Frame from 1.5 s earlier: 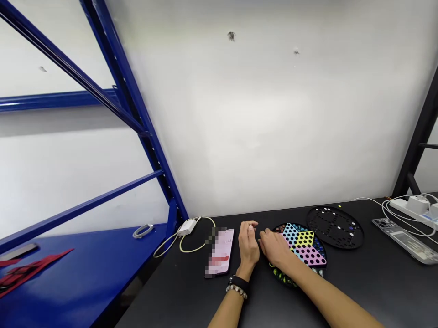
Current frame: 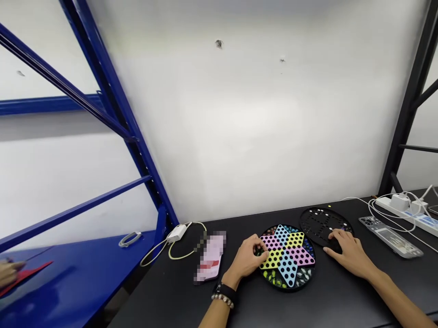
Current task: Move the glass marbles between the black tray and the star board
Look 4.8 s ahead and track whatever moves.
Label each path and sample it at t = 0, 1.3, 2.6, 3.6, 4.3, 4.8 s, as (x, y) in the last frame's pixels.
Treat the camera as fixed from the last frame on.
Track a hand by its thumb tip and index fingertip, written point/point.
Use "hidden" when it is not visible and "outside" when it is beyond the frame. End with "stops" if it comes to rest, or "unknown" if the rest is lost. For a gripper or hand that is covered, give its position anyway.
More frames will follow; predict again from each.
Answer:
round black tray lid: (326, 227) (284, 255) (287, 259) (325, 227) stops
left hand: (266, 252)/(266, 253) (262, 245)/(260, 231) (264, 250)/(264, 234) (260, 244)/(264, 244) stops
right hand: (326, 247)/(329, 242) (291, 227)/(290, 224) (295, 230)/(298, 231) (316, 234)/(319, 237) (306, 244)/(310, 247) (308, 247)/(308, 252)

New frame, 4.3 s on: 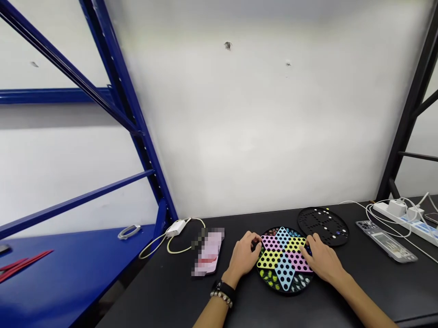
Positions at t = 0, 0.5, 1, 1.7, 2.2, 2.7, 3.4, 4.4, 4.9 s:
right hand: (303, 244)/(307, 248) (304, 248)/(304, 253) (302, 252)/(302, 260) (298, 249)/(306, 267) (318, 218)/(322, 234) (292, 228)/(292, 225) (284, 232)/(287, 236) (303, 214)/(305, 227) (293, 223)/(292, 221)

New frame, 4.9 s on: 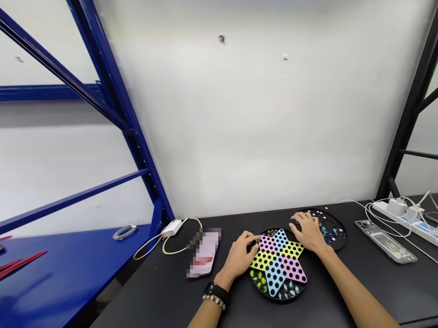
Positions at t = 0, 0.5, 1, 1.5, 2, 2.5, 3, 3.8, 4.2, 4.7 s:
left hand: (258, 243)/(263, 239) (265, 260)/(257, 231) (253, 243)/(255, 234) (254, 244)/(256, 240) stops
right hand: (291, 223)/(290, 221) (275, 245)/(283, 237) (268, 236)/(269, 228) (269, 225)/(271, 230) (269, 225)/(277, 237) (270, 224)/(278, 237) (271, 224)/(277, 236) (268, 224)/(276, 235) (270, 222)/(278, 232) (271, 223)/(281, 235)

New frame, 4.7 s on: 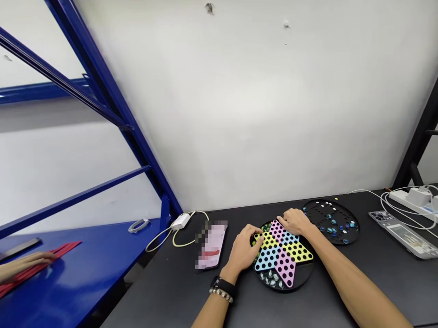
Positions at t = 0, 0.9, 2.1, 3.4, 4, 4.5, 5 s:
round star checkers board: (283, 251) (282, 252) (277, 242) (278, 241) (280, 244) stops
handful of green marbles: (266, 228) (266, 228) hidden hidden hidden (278, 212) hidden
left hand: (261, 237)/(264, 236) (263, 237)/(264, 230) (266, 226)/(263, 224) (262, 223)/(262, 226) (259, 228)/(256, 238) (279, 205)/(279, 215) (273, 212)/(277, 211)
right hand: (277, 216)/(287, 227) (288, 206)/(294, 212) (270, 233)/(273, 224) (271, 231)/(275, 226) (273, 231)/(276, 226) (282, 204)/(276, 219) unknown

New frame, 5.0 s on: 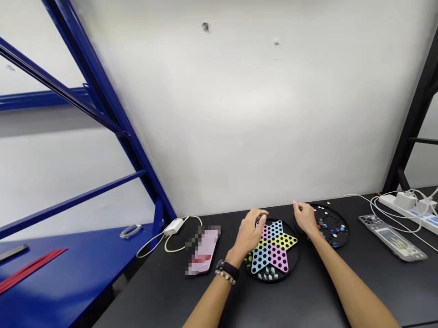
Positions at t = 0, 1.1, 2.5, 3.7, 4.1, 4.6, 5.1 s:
round star checkers board: (272, 248) (272, 248) (268, 239) (266, 239) (271, 237) (267, 226) (269, 230)
handful of yellow marbles: (249, 260) hidden hidden (288, 225) (301, 226) (316, 227) (316, 227)
left hand: (265, 217)/(269, 216) (264, 222)/(265, 224) (252, 236)/(250, 238) (285, 220)/(288, 217) (258, 266)/(254, 263) (248, 238)/(245, 234) (249, 228)/(247, 229)

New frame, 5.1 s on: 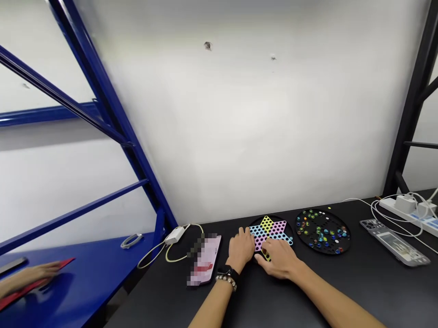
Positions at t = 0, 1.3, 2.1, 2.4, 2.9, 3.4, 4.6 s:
round star checkers board: (270, 236) (266, 235) (266, 240) (265, 240) (267, 240) (273, 247) (273, 246)
handful of white marbles: hidden (293, 221) (319, 233) (319, 233) (319, 233) hidden hidden
left hand: (251, 234)/(248, 235) (288, 222)/(287, 214) (258, 244)/(256, 230) (259, 244)/(257, 230) (259, 244)/(257, 231) (263, 252)/(262, 237) (263, 250)/(262, 237)

